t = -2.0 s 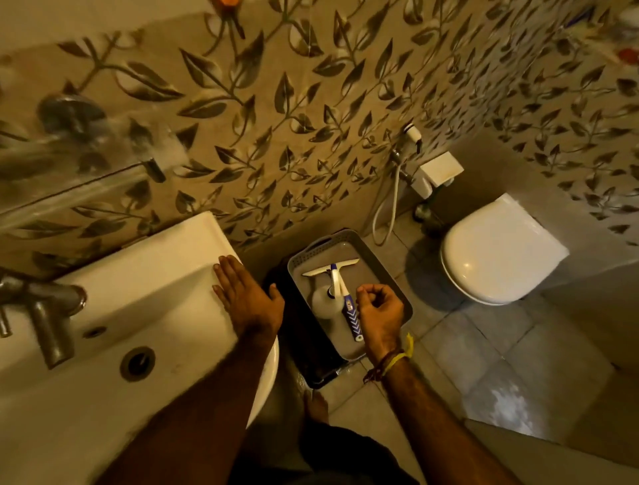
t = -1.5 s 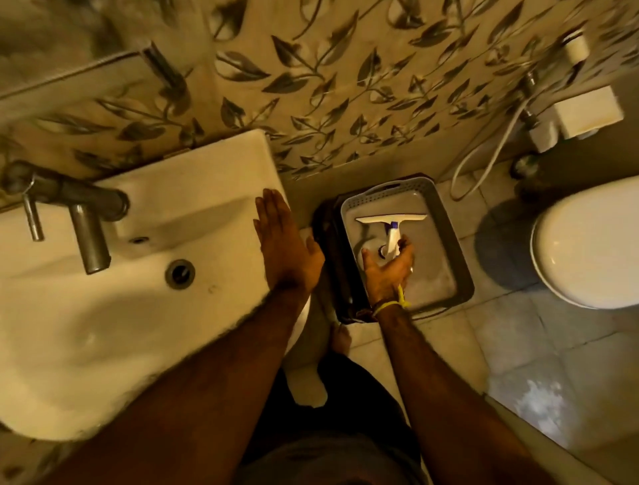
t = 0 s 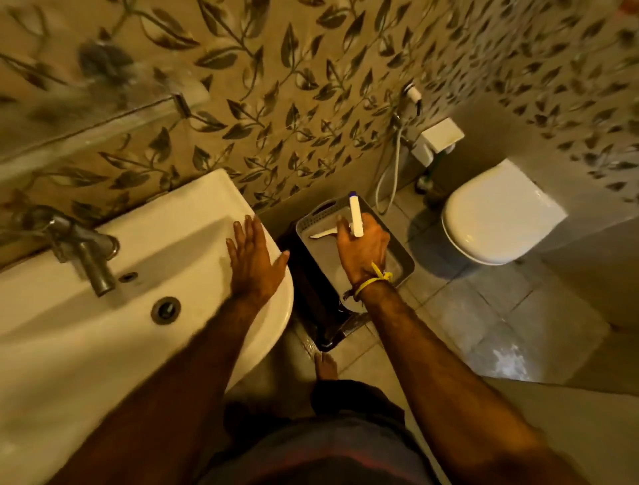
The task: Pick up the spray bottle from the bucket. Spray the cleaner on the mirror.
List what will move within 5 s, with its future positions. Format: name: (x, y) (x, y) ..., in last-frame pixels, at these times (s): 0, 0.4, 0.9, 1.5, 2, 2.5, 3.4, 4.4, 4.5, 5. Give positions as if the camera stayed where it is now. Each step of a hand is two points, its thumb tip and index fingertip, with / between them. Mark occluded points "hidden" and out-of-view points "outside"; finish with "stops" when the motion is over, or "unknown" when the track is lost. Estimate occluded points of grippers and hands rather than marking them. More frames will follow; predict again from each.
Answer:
white spray bottle with blue nozzle: (354, 238) (234, 178) outside hidden hidden hidden hidden hidden hidden hidden
left hand: (287, 249)/(248, 217) (188, 172)/(143, 119) unknown
right hand: (341, 216)/(347, 227) (172, 62)/(207, 96) unknown

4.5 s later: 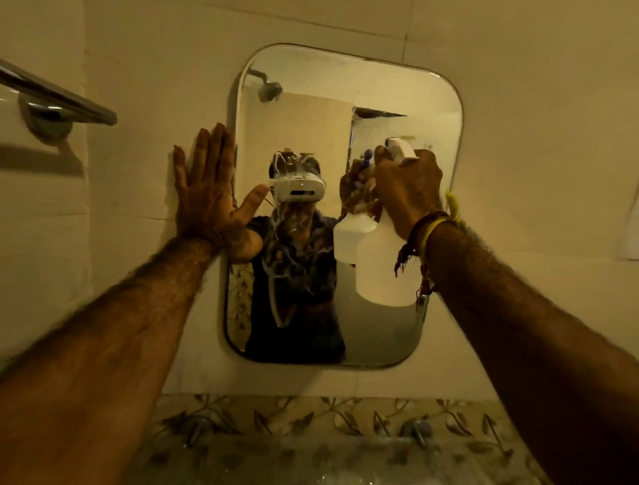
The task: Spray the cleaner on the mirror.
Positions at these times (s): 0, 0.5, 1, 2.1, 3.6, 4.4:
white spray bottle with blue nozzle: (388, 242) (359, 264) (350, 294) (327, 335) (329, 405) (427, 352)
left hand: (262, 186)/(227, 133) (259, 195)/(224, 143) (258, 207)/(233, 158) (248, 225)/(223, 179) (245, 263)/(217, 227) (260, 249)/(226, 208)
right hand: (381, 146)/(386, 158) (322, 174)/(327, 174) (317, 205)/(322, 206) (275, 246)/(284, 241) (290, 344)/(298, 353) (411, 261)/(413, 275)

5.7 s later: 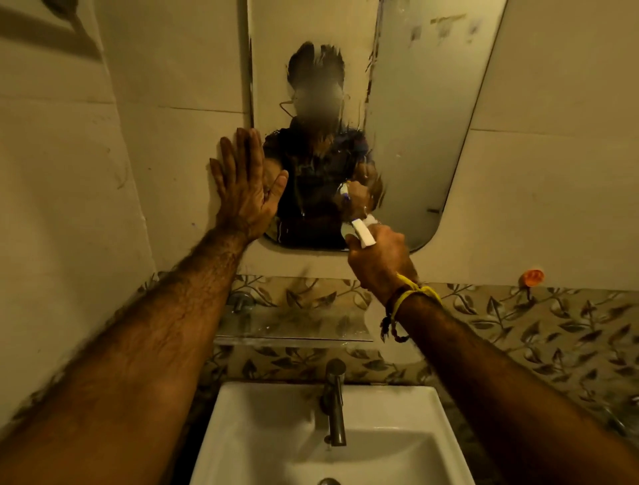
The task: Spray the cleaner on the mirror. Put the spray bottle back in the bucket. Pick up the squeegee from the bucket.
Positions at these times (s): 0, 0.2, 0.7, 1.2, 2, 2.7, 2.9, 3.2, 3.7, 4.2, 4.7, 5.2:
white spray bottle with blue nozzle: (384, 305) (416, 317) (444, 328) (491, 449) outside outside outside outside stops
white squeegee with blue handle: hidden hidden outside outside outside outside outside outside outside outside outside (538, 303)
left hand: (286, 177)/(251, 138) (288, 181)/(254, 147) (316, 204)/(285, 167) (438, 384)/(427, 342) outside/(459, 462) outside/(464, 462) outside/(467, 463) outside/(465, 470) outside/(463, 472) outside/(467, 472) outside/(465, 463) (512, 391)/(487, 338)
right hand: (349, 233)/(355, 241) (388, 242)/(398, 255) (424, 252)/(426, 262) (483, 357)/(479, 364) outside outside outside outside outside outside outside (567, 335)/(576, 336)

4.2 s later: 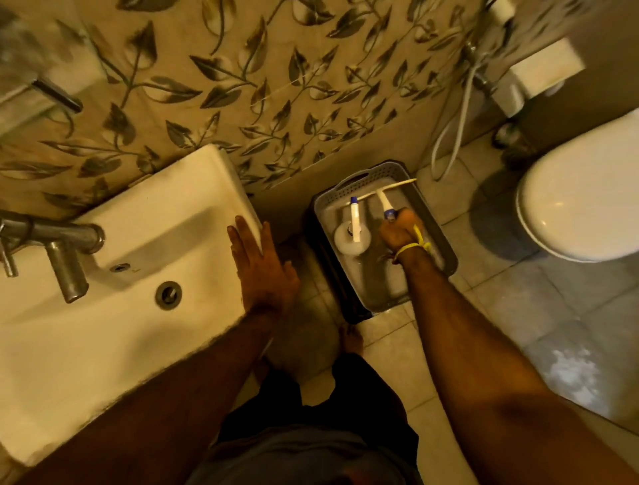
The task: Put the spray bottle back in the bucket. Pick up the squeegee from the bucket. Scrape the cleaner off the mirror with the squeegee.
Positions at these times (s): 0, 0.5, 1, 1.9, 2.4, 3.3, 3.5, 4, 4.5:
white squeegee with blue handle: (387, 207) (409, 174) outside hidden hidden hidden hidden hidden hidden
left hand: (289, 263)/(262, 225) (288, 257)/(252, 221) outside unknown
right hand: (388, 220)/(391, 222) (396, 205)/(403, 203) unknown

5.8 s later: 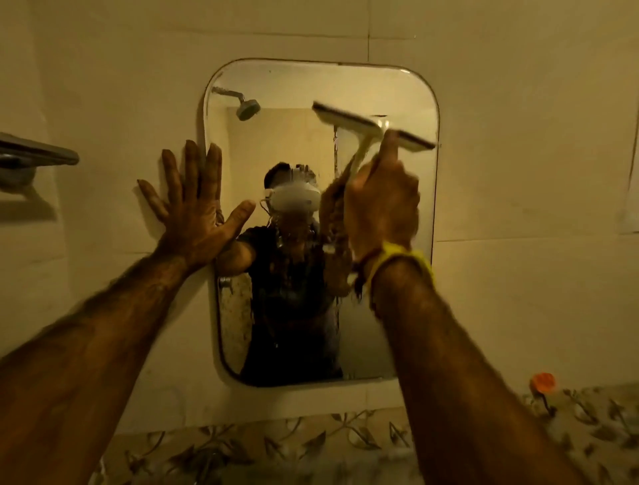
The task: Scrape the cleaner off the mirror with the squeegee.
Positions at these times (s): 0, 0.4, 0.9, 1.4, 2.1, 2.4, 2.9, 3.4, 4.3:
white squeegee with blue handle: (377, 148) (341, 161) (272, 126) (242, 131) (306, 204) (328, 153) (376, 167) (353, 218) (304, 240)
left hand: (254, 206)/(214, 151) (252, 205)/(213, 148) (258, 219)/(192, 148) (260, 227)/(184, 155) (248, 226)/(206, 173) (253, 229)/(214, 177) (254, 233)/(216, 182) (252, 235)/(212, 181) (237, 238)/(193, 180)
right hand: (373, 153)/(398, 117) (336, 170)/(358, 129) (272, 135)/(274, 87) (246, 147)/(239, 95) (310, 227)/(315, 182) (331, 161)/(343, 117) (379, 176)/(396, 141) (353, 229)/(369, 196) (289, 241)/(297, 230)

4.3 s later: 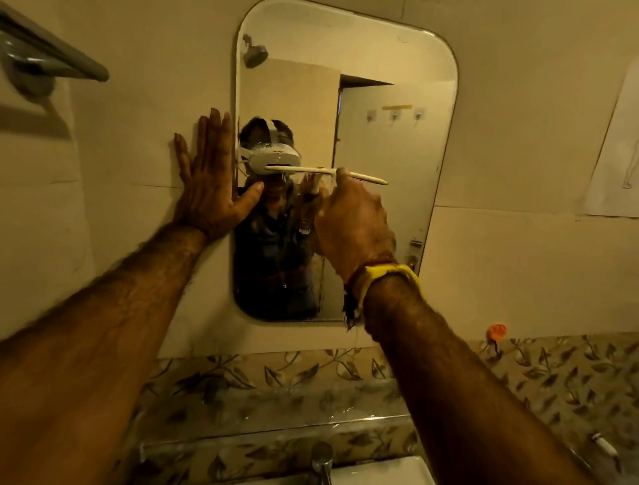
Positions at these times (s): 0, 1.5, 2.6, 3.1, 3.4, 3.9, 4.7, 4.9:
white squeegee with blue handle: (334, 188) (357, 165) (382, 212) (306, 193) (287, 175) (339, 200) (425, 213) (370, 247)
left hand: (261, 183)/(223, 119) (294, 209)/(230, 132) (291, 236)/(236, 146) (259, 255)/(216, 151) (264, 250)/(204, 148) (286, 253)/(235, 154) (302, 237)/(235, 162) (290, 251)/(231, 163)
right hand: (323, 187)/(327, 178) (354, 171)/(358, 145) (380, 215)/(392, 193) (306, 210)/(318, 169) (287, 208)/(290, 156) (343, 221)/(350, 180) (425, 223)/(432, 205) (369, 259)/(386, 232)

